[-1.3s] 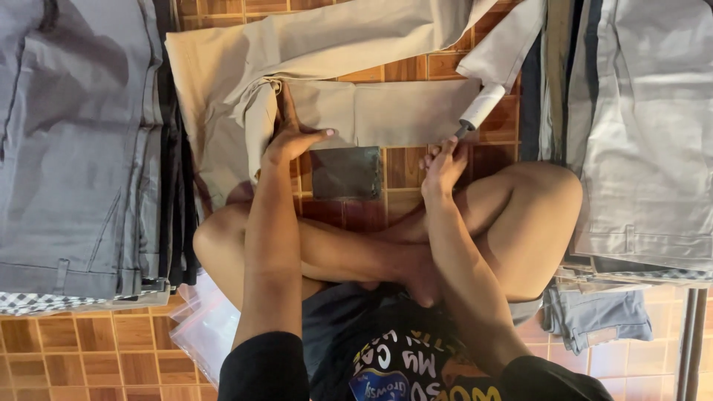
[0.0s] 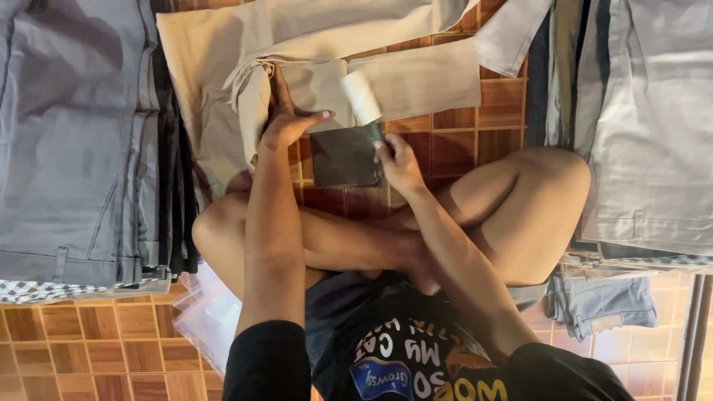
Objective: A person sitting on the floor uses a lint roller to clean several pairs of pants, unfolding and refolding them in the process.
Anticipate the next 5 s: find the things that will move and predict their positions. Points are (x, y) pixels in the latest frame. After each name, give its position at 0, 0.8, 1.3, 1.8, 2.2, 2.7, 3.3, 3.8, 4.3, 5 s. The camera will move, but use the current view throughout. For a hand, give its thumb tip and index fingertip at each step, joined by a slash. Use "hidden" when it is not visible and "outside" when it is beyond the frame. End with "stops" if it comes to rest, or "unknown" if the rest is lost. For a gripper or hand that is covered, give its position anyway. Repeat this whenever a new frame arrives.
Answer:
white lint roller with dark handle: (363, 104) (425, 81) (385, 86) (361, 99) (366, 106) (379, 106) (482, 69) (453, 31) outside (489, 20)
beige pants: (303, 76) (303, 76) (303, 76) (303, 76) (303, 76) (303, 76) (303, 76) (320, 77) (373, 92) (334, 77)
left hand: (329, 114)/(272, 66) (330, 114)/(272, 66) (331, 116)/(273, 66) (328, 124)/(272, 68) (326, 125)/(274, 69) (327, 125)/(274, 69) (328, 119)/(272, 68) (334, 103)/(298, 74) (368, 113)/(350, 126) (292, 78)/(251, 63)
right hand: (381, 142)/(379, 146) (419, 122)/(412, 127) (397, 127)/(393, 130) (384, 134)/(380, 137) (383, 143)/(381, 149) (385, 148)/(384, 154) (442, 107)/(451, 108) (459, 76)/(470, 66) (693, 42)/(688, 53) (480, 50)/(484, 49)

